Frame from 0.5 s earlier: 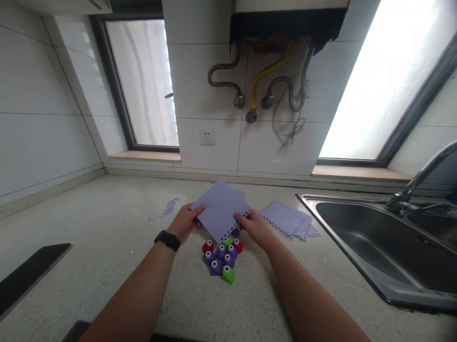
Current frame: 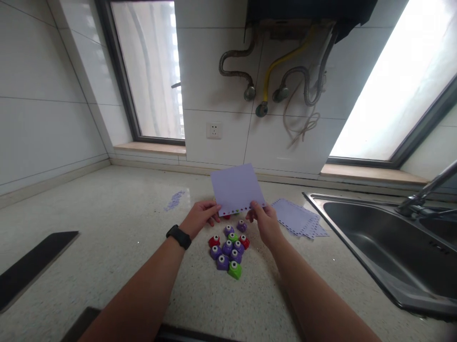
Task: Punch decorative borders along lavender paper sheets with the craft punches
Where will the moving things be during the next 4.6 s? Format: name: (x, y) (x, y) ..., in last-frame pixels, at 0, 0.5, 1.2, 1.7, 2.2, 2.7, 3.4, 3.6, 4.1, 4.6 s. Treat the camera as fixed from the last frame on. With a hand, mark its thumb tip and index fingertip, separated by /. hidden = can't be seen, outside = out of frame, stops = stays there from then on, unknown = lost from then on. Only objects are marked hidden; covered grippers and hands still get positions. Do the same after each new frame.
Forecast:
lavender paper sheet with punched edge: (237, 189) (233, 187) (232, 185) (228, 182) (205, 177) (208, 186) (211, 191) stops
red craft punch: (245, 241) (245, 241) (245, 241) (245, 241) (244, 241) (245, 225) (243, 215) (244, 214) (243, 214) (240, 213)
left hand: (223, 207)/(222, 211) (219, 204)/(218, 206) (215, 200)/(213, 201) (214, 200)/(212, 201) (215, 201)/(209, 200) (216, 202)/(213, 200) (219, 203)/(215, 201) stops
right hand: (252, 201)/(251, 208) (254, 202)/(252, 206) (254, 203)/(251, 208) (256, 203)/(252, 201) (244, 243)/(248, 241) (246, 224)/(249, 225) (243, 216)/(243, 212) (242, 216)/(244, 210) (239, 220)/(240, 208) (235, 221)/(235, 207)

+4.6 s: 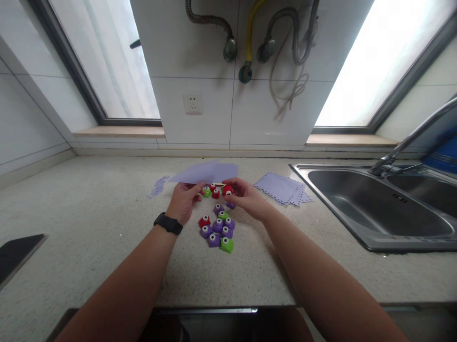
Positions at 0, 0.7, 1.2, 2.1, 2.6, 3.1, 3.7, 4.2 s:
lavender paper sheet with punched edge: (195, 174) (203, 171) (202, 195) (199, 247) (197, 228) (198, 225) stops
red craft punch: (228, 191) (225, 190) (246, 185) (245, 212) (238, 183) (228, 192) (227, 196) (226, 198)
left hand: (207, 183)/(203, 181) (213, 184)/(212, 187) (173, 237)/(183, 235) (193, 228)/(202, 219) (190, 212)/(193, 210) (188, 211)/(191, 212) (187, 211)/(188, 214) (186, 211)/(187, 211)
right hand: (224, 199)/(223, 185) (220, 196)/(215, 180) (240, 194)/(232, 178) (248, 229)/(227, 218) (234, 191)/(237, 176) (228, 197)/(227, 186) (224, 203)/(228, 193) (223, 210)/(228, 194)

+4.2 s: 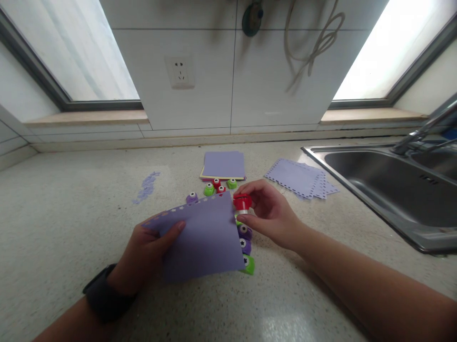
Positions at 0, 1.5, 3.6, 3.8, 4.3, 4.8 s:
lavender paper sheet with punched edge: (200, 238) (200, 239) (204, 247) stops
left hand: (185, 222)/(187, 219) (181, 226)/(180, 223) (188, 230)/(183, 233) (188, 230)/(184, 236) (186, 231)/(183, 242) (186, 231)/(183, 241)
right hand: (239, 222)/(245, 198) (237, 218)/(237, 194) (235, 222)/(232, 200) (237, 217)/(233, 199) (238, 208)/(232, 197) (237, 208)/(231, 199)

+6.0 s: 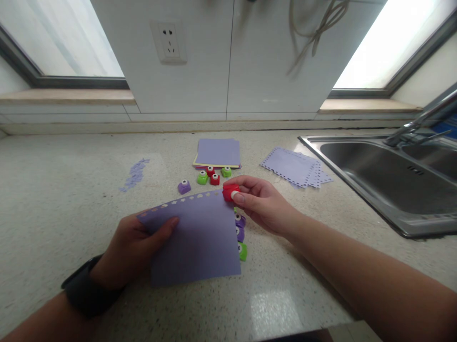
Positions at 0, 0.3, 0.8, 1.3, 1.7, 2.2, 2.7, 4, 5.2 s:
red craft punch: (231, 193) (232, 194) (233, 197) (234, 196) (233, 197) (234, 199) (235, 201) (236, 202) (240, 188)
right hand: (230, 196)/(225, 187) (230, 199)/(226, 189) (231, 203)/(223, 190) (231, 200)/(224, 190) (231, 200)/(224, 190) (231, 204)/(225, 192) (231, 209)/(228, 197) (227, 213)/(230, 200) (239, 186)/(236, 186)

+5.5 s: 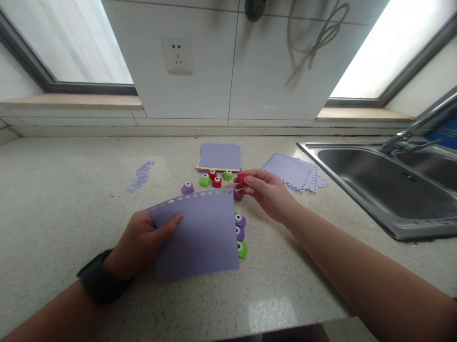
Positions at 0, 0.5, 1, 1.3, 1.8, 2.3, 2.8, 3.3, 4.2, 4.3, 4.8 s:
lavender paper sheet with punched edge: (196, 234) (195, 217) (190, 203) (187, 197) (186, 195) (182, 197) (174, 193) (167, 189) (182, 197) (183, 197) (186, 200)
red craft punch: (243, 180) (242, 185) (248, 188) (247, 187) (247, 188) (244, 193) (245, 195) (246, 213) stops
purple craft punch: (238, 195) (238, 195) (238, 195) (238, 195) (238, 195) (238, 195) (238, 195) (236, 206) stops
left hand: (185, 216)/(182, 226) (177, 204)/(181, 198) (170, 196)/(175, 187) (166, 195)/(171, 185) (165, 194)/(170, 183) (162, 191)/(167, 180) (160, 191)/(162, 182) (155, 189)/(157, 178) (163, 192)/(166, 182) (164, 193)/(168, 183) (166, 194)/(169, 184)
right hand: (243, 179)/(239, 178) (240, 181)/(239, 184) (245, 179)/(249, 189) (246, 178)/(248, 188) (248, 180)/(246, 183) (240, 191)/(242, 190) (238, 203)/(234, 194) (237, 203)/(238, 205) (240, 193)/(241, 197) (240, 193)/(240, 196) (244, 183)/(241, 178)

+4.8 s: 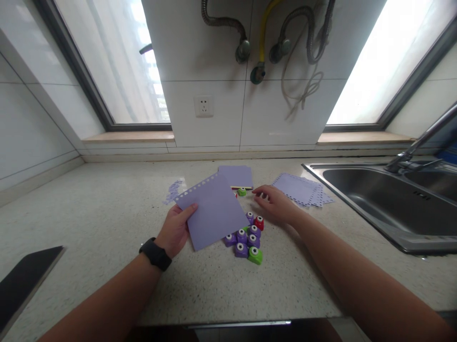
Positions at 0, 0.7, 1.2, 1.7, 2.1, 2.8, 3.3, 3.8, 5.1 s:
green craft punch: (242, 192) (242, 192) (242, 192) (242, 192) (242, 192) (241, 192) (242, 194) (248, 195) (256, 198)
right hand: (256, 198)/(253, 195) (256, 199)/(251, 188) (255, 201)/(249, 189) (250, 203)/(245, 190) (249, 204)/(243, 192) (249, 204)/(243, 194) (248, 201)/(244, 189) (252, 199)/(250, 192) (257, 201)/(253, 195)

